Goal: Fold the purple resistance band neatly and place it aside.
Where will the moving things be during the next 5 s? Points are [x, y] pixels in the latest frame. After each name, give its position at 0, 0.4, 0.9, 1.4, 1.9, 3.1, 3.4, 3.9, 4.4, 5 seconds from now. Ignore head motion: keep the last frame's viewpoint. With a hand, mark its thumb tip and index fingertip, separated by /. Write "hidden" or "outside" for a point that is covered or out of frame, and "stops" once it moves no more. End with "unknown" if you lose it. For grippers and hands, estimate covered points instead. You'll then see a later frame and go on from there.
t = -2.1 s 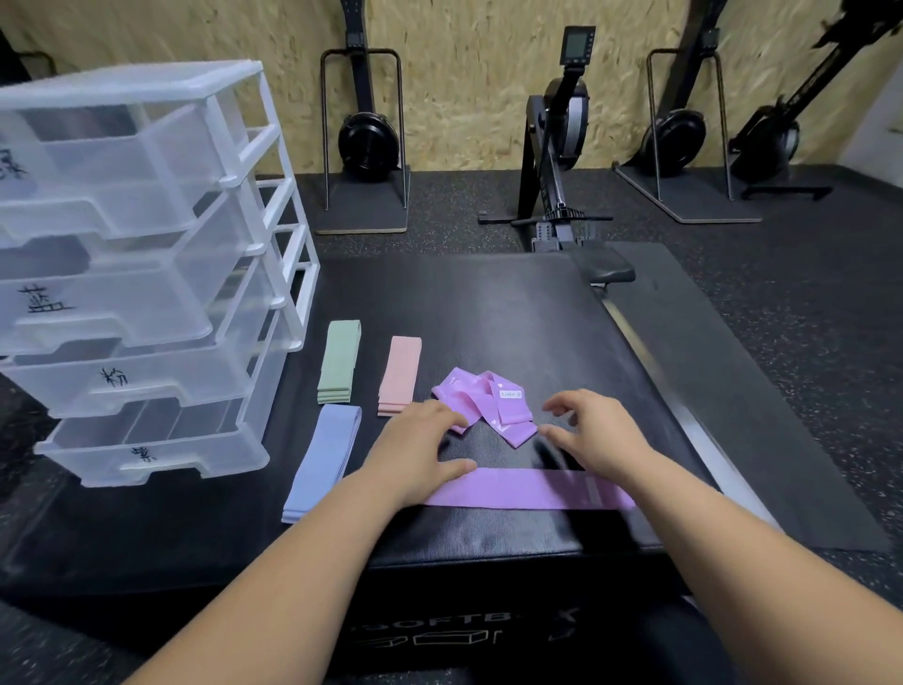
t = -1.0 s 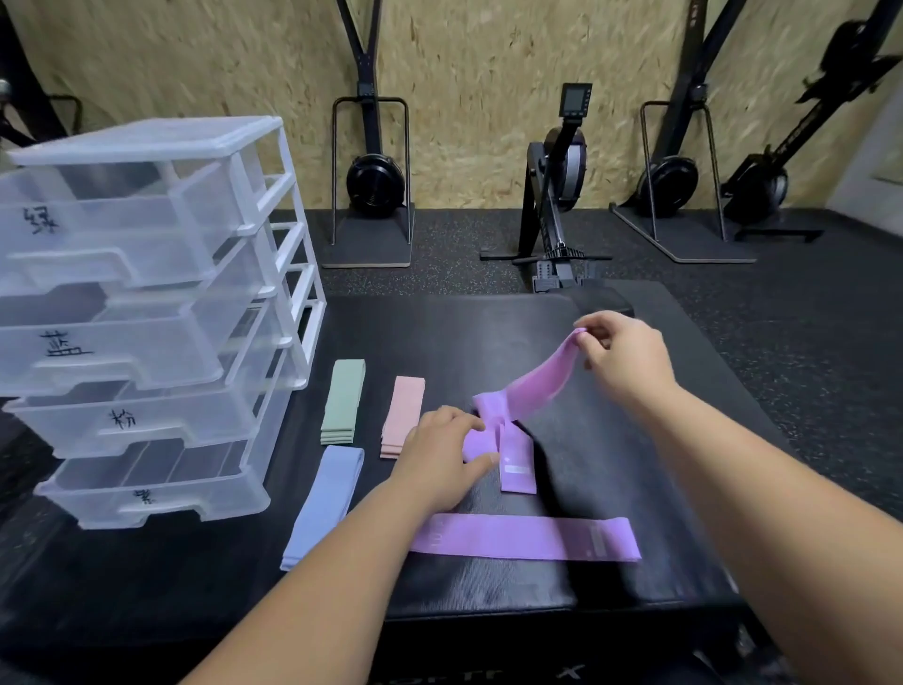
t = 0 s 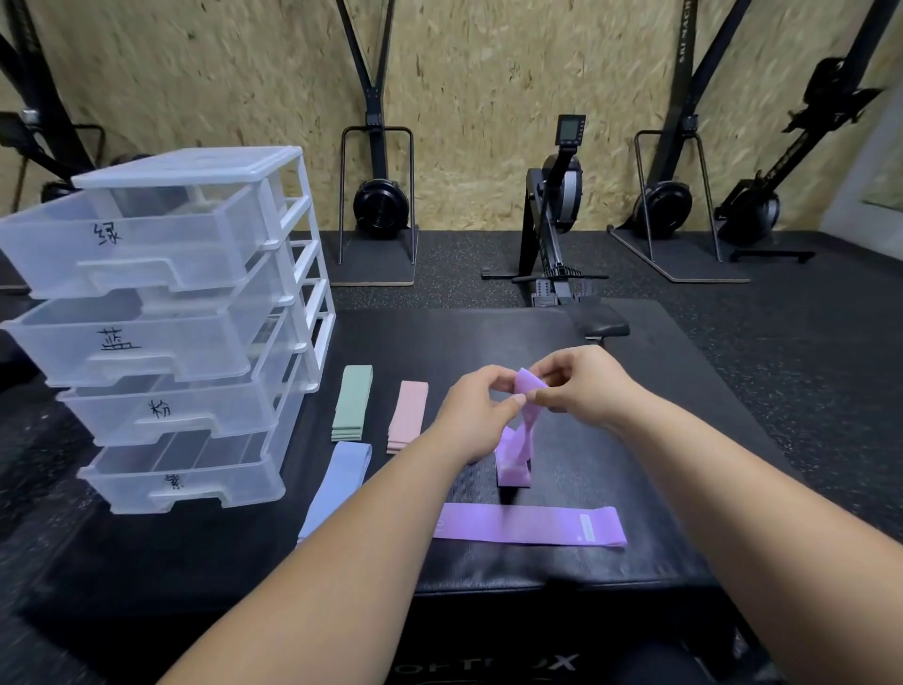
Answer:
purple resistance band: [526, 421] [520, 417] [516, 429] [528, 482] [516, 518] [514, 524] stops
purple resistance band: [505, 452] [505, 452] [505, 452] [505, 452] [505, 452] [505, 452] [505, 452] [484, 425] [511, 417] [505, 414]
left hand: [517, 396]/[524, 384] [524, 388]/[524, 380] [488, 462]/[473, 454] [426, 488]/[429, 474] [409, 502]/[418, 480] [451, 530]/[447, 495] [481, 498]/[473, 464] [478, 491]/[468, 472] [486, 441]/[486, 419] [511, 404]/[511, 399]
right hand: [532, 400]/[531, 389] [530, 367]/[521, 367] [585, 378]/[575, 370] [626, 478]/[625, 467] [608, 523]/[614, 495] [569, 525]/[570, 501] [517, 487]/[518, 467] [537, 443]/[536, 443] [563, 393]/[560, 384] [530, 378]/[527, 361]

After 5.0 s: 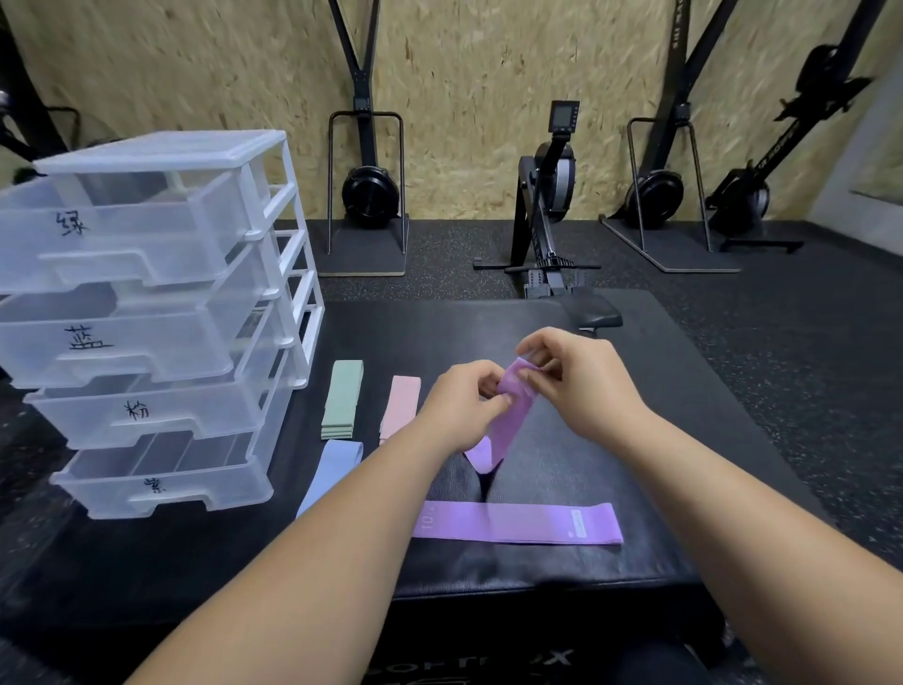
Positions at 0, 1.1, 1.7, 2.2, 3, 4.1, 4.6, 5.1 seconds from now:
purple resistance band: [505, 418] [516, 498] [508, 521] [510, 521] [523, 521] [556, 522] [553, 525] [536, 510]
left hand: [507, 400]/[507, 395] [417, 484]/[420, 471] [414, 510]/[415, 487] [444, 537]/[442, 495] [526, 545]/[523, 499] [524, 536]/[520, 510] [551, 490]/[553, 496] [506, 507]/[515, 496]
right hand: [527, 374]/[524, 356] [612, 493]/[617, 486] [598, 522]/[609, 497] [576, 539]/[575, 512] [603, 522]/[612, 510] [645, 511]/[653, 489] [563, 493]/[575, 473] [537, 533]/[545, 477]

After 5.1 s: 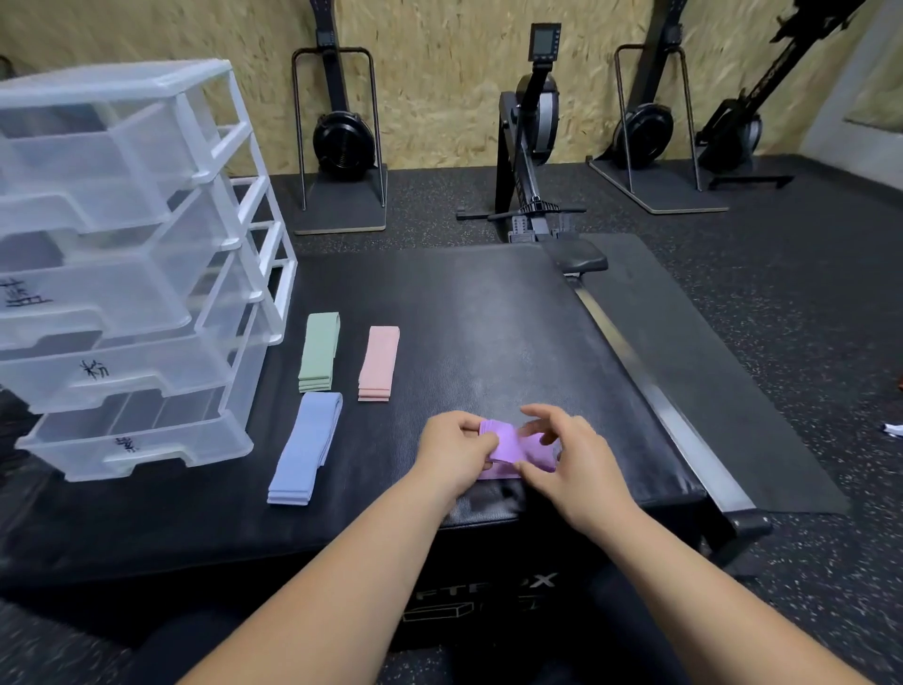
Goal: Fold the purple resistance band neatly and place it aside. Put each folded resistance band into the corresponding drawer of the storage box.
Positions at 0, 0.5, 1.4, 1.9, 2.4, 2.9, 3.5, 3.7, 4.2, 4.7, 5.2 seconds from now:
purple resistance band: [514, 446] [468, 450] [465, 461] [455, 451] [413, 432] [392, 446] [393, 436] stops
folded green resistance bands: [319, 350] [319, 350] [319, 350] [319, 350] [319, 350] [319, 350] [319, 350] [319, 350] [319, 350] [326, 352] [310, 315]
left hand: [485, 446]/[494, 435] [414, 444]/[424, 435] [418, 453]/[430, 451] [424, 453]/[432, 410] [398, 458]/[390, 440] [370, 464]/[370, 443] [359, 422]/[354, 408] [331, 376]/[319, 353] [314, 338]/[297, 334] [320, 344]/[303, 336] [309, 326]/[294, 304]
right hand: [515, 468]/[523, 414] [509, 475]/[505, 432] [498, 463]/[492, 434] [487, 441]/[492, 434] [431, 392]/[413, 374] [399, 416]/[391, 396] [395, 390]/[396, 379] [377, 363]/[380, 347] [329, 328]/[333, 308] [329, 331]/[331, 316] [327, 312]/[320, 297]

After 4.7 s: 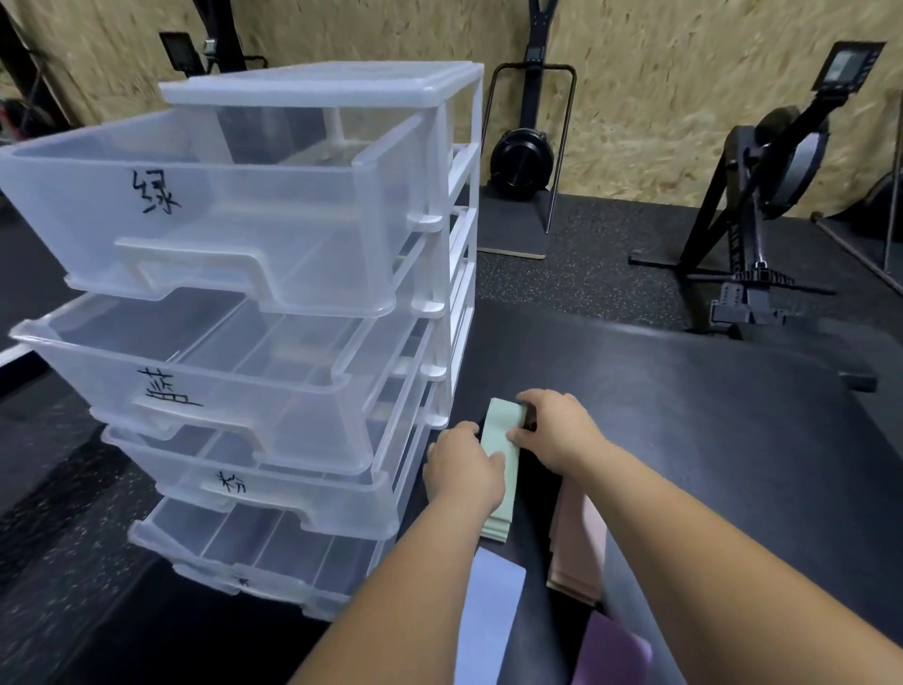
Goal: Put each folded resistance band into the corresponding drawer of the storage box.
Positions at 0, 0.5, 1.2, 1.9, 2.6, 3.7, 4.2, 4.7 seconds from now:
folded green resistance bands: [501, 463] [512, 434] [563, 495] [302, 305] [300, 146] [324, 211] [335, 206] [295, 197]
clear plastic drawer labeled 绿: [190, 212] [190, 212] [190, 212] [190, 212] [190, 212] [273, 190] [243, 171] [254, 173]
left hand: [498, 452]/[475, 428] [505, 450]/[489, 406] [553, 496]/[544, 450] [31, 208]/[103, 194] [161, 232]/[85, 199] [244, 195]/[156, 176] [341, 251]/[250, 183] [600, 530]/[539, 443]
right hand: [510, 433]/[515, 408] [533, 432]/[532, 411] [604, 446]/[597, 373] [16, 251]/[44, 133] [172, 104]/[177, 70] [305, 65]/[320, 55] [491, 249]/[505, 205] [653, 513]/[649, 448]

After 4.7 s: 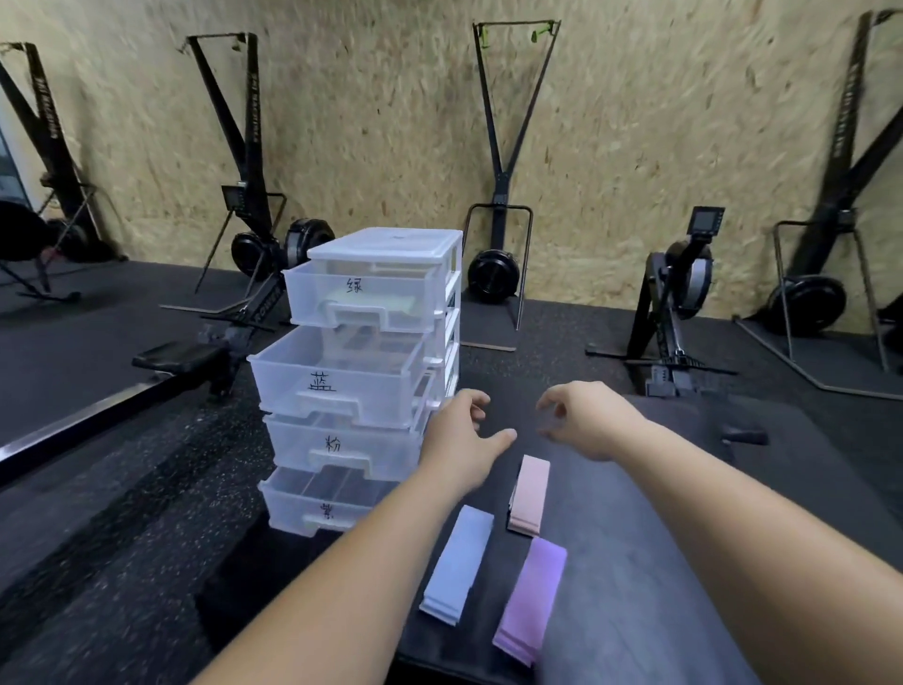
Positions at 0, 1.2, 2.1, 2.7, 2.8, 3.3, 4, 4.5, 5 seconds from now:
folded pink resistance bands: [529, 494] [529, 500] [521, 428] [416, 359] [396, 349] [375, 341] [529, 460] [517, 493] [515, 498]
left hand: [513, 431]/[488, 402] [523, 498]/[510, 470] [517, 403]/[515, 401] [405, 346]/[402, 349] [383, 348]/[377, 353] [359, 370]/[345, 360] [485, 470]/[474, 443] [473, 527]/[460, 488] [470, 532]/[466, 513]
right hand: [538, 430]/[539, 409] [536, 487]/[534, 473] [530, 402]/[525, 382] [419, 342]/[414, 349] [394, 330]/[391, 338] [375, 328]/[374, 329] [525, 444]/[524, 453] [532, 489]/[530, 498] [480, 528]/[485, 520]

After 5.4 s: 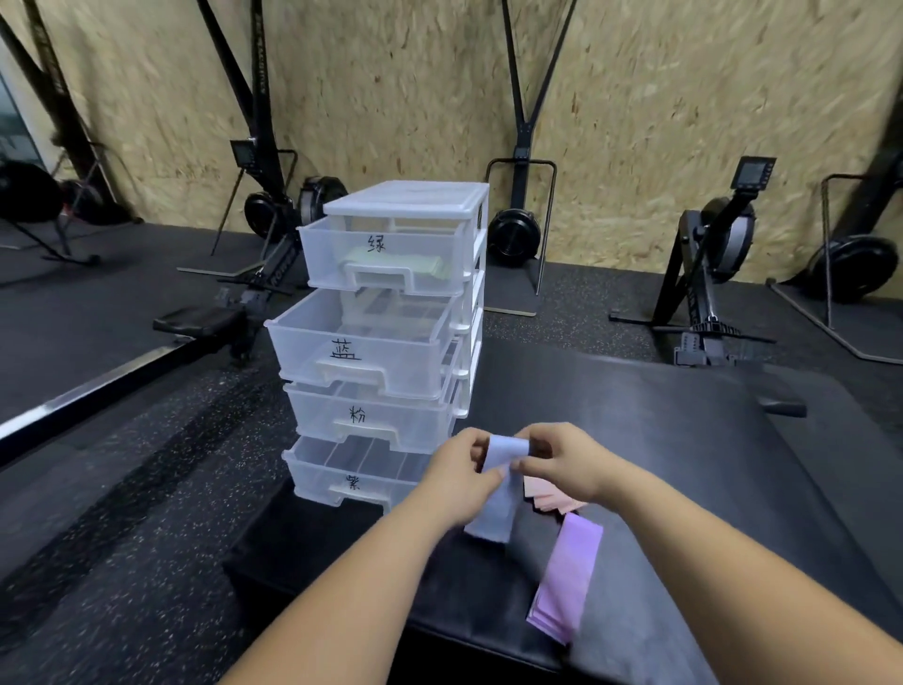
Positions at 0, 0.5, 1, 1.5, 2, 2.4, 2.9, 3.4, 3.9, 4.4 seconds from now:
folded pink resistance bands: [547, 493] [547, 493] [547, 493] [547, 493] [547, 493] [547, 493] [547, 493] [546, 470] [538, 473] [543, 421]
folded blue resistance bands: [498, 489] [442, 353] [375, 297] [355, 329] [382, 354] [406, 336] [391, 339] stops
clear plastic drawer labeled 蓝: [357, 346] [357, 346] [357, 346] [357, 346] [357, 346] [380, 329] stops
left hand: [501, 471]/[497, 445] [418, 323]/[407, 301] [337, 316]/[306, 315] [362, 357]/[323, 353] [372, 357]/[330, 350] [400, 337]/[356, 328] [514, 413]/[492, 387] [533, 471]/[518, 450] [522, 473]/[507, 457] [529, 408]/[532, 409]
right hand: [519, 467]/[519, 462] [449, 360]/[449, 338] [374, 288]/[364, 271] [346, 328]/[341, 311] [381, 333]/[376, 329] [454, 320]/[442, 312] [567, 436]/[566, 427] [554, 458]/[571, 451] [535, 458]/[548, 455] [537, 410]/[552, 398]

